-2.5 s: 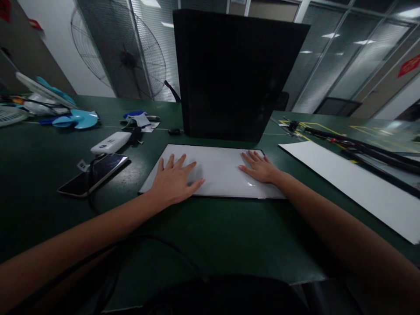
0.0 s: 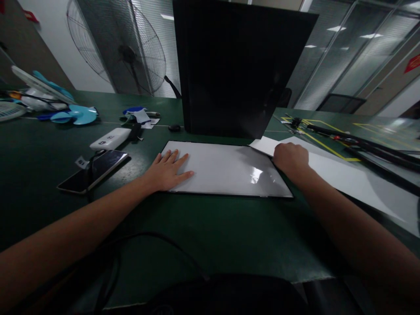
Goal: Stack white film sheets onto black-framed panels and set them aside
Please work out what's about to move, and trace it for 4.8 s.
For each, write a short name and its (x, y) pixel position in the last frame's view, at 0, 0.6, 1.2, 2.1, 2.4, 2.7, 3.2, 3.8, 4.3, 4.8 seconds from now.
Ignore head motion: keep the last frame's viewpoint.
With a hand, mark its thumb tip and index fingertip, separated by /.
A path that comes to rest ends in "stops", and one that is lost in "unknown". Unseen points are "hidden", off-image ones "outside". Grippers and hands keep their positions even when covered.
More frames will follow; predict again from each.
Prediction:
opaque white film sheet: (322, 170) (302, 176) (313, 182) (217, 170) stops
left hand: (193, 172)/(187, 154) (193, 172)/(187, 154) (192, 170)/(187, 154) (192, 179)/(192, 171) (185, 172)/(184, 164) (186, 175)/(185, 163) (187, 176)/(186, 160) (188, 177)/(186, 160) unknown
right hand: (277, 154)/(279, 154) (239, 166)/(242, 158) (251, 166)/(253, 166) (250, 155)/(251, 148) (247, 160)/(249, 147) (240, 171)/(242, 155) (243, 167)/(241, 153) (245, 165)/(247, 151) stops

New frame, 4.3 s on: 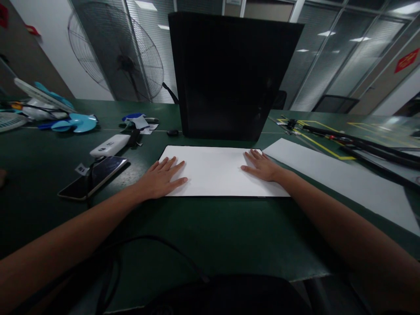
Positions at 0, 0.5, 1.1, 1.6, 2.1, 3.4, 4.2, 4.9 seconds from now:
translucent matte film sheet: (336, 175) (336, 175) (336, 175) (336, 175) (336, 175) (336, 175) (340, 177) (304, 178)
right hand: (242, 168)/(244, 153) (242, 167)/(244, 152) (235, 177)/(227, 160) (222, 179)/(216, 162) (240, 165)/(240, 157) (219, 165)/(214, 152) (280, 158)/(282, 155) (258, 163)/(255, 161)

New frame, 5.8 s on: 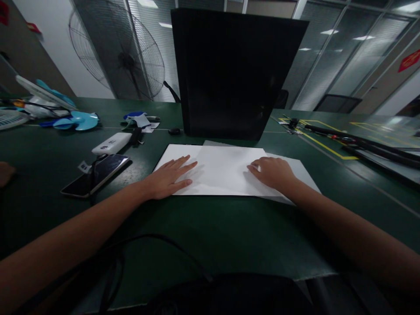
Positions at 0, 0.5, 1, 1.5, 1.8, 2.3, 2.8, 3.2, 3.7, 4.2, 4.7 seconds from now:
translucent matte film sheet: (253, 171) (227, 173) (216, 170) stops
left hand: (192, 181)/(197, 163) (192, 179)/(195, 168) (185, 170)/(181, 166) (184, 173)/(183, 162) (183, 173)/(182, 161) (187, 176)/(182, 160) (189, 176)/(187, 161) unknown
right hand: (249, 166)/(254, 167) (239, 174)/(233, 165) (250, 166)/(249, 155) (250, 170)/(249, 156) (250, 171)/(249, 156) (250, 171)/(249, 156) (250, 172)/(246, 157) (249, 171)/(246, 156) (252, 180)/(245, 160) (264, 201)/(242, 171) (265, 200)/(242, 173)

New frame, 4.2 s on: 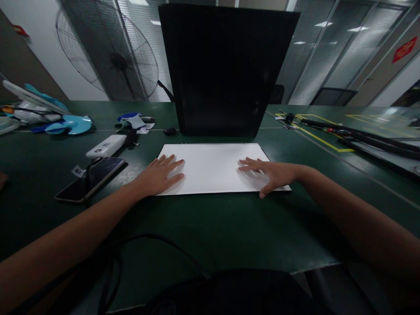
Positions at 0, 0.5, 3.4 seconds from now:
right hand: (261, 197)/(239, 168) (262, 196)/(239, 170) (270, 151)/(267, 148)

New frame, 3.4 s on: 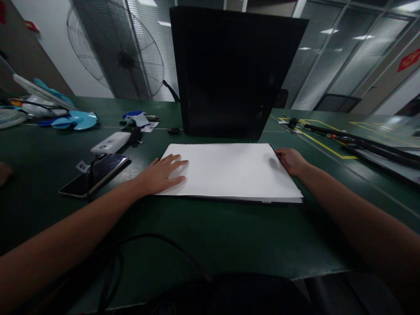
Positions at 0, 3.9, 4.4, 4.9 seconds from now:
translucent matte film sheet: (222, 170) (325, 154) (325, 155) (330, 150)
left hand: (185, 177)/(187, 161) (191, 192)/(210, 179) (188, 184)/(189, 163) (191, 178)/(191, 166)
right hand: (274, 154)/(270, 152) (307, 161)/(303, 157) (307, 158)/(315, 158) (324, 150)/(331, 149)

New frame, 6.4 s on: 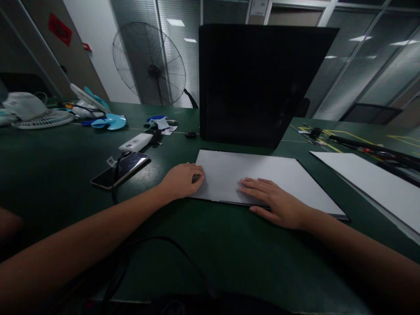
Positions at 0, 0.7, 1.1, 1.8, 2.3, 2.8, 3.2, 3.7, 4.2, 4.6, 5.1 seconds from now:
opaque white film sheet: (374, 184) (374, 184) (374, 184) (374, 184) (405, 198) (402, 200) (374, 198) (359, 197) (318, 188) (263, 177) hidden
translucent matte film sheet: (256, 179) (252, 178) (254, 179) (241, 175) stops
left hand: (203, 179)/(205, 177) (214, 212)/(226, 187) (212, 202)/(220, 191) (211, 198)/(218, 181) (212, 198)/(219, 180) (213, 198)/(219, 180) (212, 198)/(219, 180) (212, 198)/(219, 180) (212, 198)/(219, 176) (210, 193)/(219, 179) unknown
right hand: (252, 210)/(238, 189) (272, 173)/(268, 159) (296, 168)/(308, 175) (327, 171)/(339, 172) (331, 171)/(332, 172) (317, 168)/(325, 172) (286, 178)/(288, 180) (277, 175)/(277, 176) (259, 192)/(262, 193) (223, 196)/(224, 195) (292, 151)/(290, 154)

